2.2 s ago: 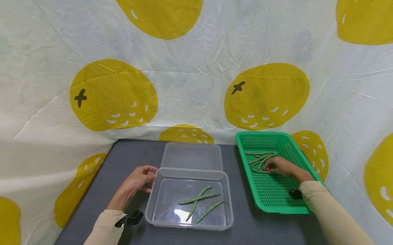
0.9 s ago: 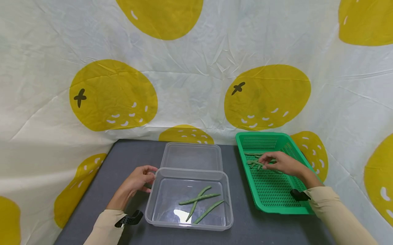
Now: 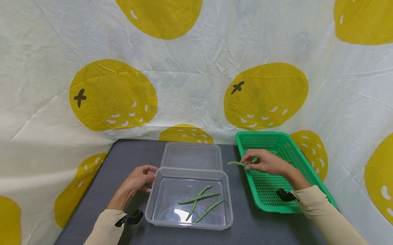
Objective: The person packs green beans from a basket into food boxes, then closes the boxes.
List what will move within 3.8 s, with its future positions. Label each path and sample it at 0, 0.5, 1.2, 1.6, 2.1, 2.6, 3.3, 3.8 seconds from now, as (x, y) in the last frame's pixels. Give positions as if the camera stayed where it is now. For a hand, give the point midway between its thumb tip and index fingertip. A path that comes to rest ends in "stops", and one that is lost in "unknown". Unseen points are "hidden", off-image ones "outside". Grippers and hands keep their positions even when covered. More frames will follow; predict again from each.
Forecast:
green bean: (244, 165) (233, 169) (216, 172) (207, 175) (197, 193) stops
right hand: (249, 167) (236, 172) (220, 176) (211, 180) (212, 176) (227, 170) (251, 155) unknown

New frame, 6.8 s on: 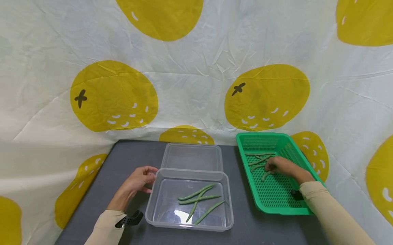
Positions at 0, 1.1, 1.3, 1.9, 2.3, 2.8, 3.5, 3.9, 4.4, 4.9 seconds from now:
green bean: (274, 171) (272, 172) (268, 168) (266, 165) (261, 165) (251, 162) (236, 164) (229, 165) (221, 166) (210, 172)
right hand: (272, 172) (271, 173) (270, 169) (268, 166) (262, 167) (254, 165) (239, 167) (232, 168) (222, 171) (212, 177)

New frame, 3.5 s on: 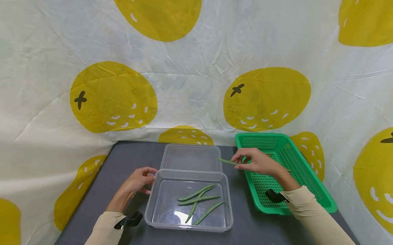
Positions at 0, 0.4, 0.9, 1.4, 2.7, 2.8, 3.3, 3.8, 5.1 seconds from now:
green bean: (236, 164) (229, 164) (220, 166) (209, 172) (200, 192) stops
right hand: (238, 166) (231, 167) (222, 170) (212, 176) (227, 170) (230, 168) (246, 159) (256, 157) (266, 164)

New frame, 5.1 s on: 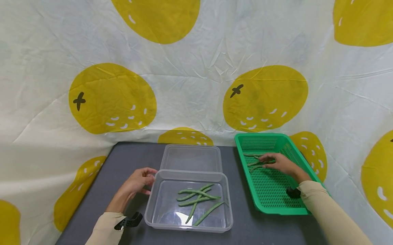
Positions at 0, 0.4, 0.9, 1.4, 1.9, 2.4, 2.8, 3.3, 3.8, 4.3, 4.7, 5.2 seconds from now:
green bean: (263, 166) (265, 169) (266, 171) (266, 174) (265, 171) (265, 167) (265, 166) (265, 165) (260, 165) (250, 164) (242, 167) (229, 172)
right hand: (266, 164) (268, 167) (268, 171) (268, 173) (268, 171) (270, 167) (270, 167) (268, 166) (263, 165) (255, 165) (246, 170) (234, 175)

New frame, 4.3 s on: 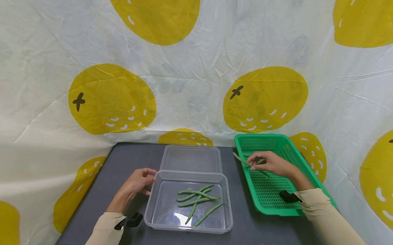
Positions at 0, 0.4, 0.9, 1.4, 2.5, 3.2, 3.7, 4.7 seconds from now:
green bean: (249, 165) (240, 169) (228, 173) (216, 178) (200, 211) stops
right hand: (255, 167) (245, 171) (232, 176) (220, 181) (206, 189) (221, 182) (232, 176) (252, 164)

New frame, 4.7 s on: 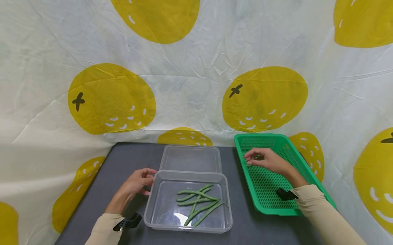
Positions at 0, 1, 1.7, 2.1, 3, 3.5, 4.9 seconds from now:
green bean: (272, 164) (272, 164) (272, 164) (271, 164) (271, 166) (275, 155) (263, 150)
right hand: (252, 162) (264, 158) (271, 161) (273, 163) (276, 165) (279, 157) (264, 149)

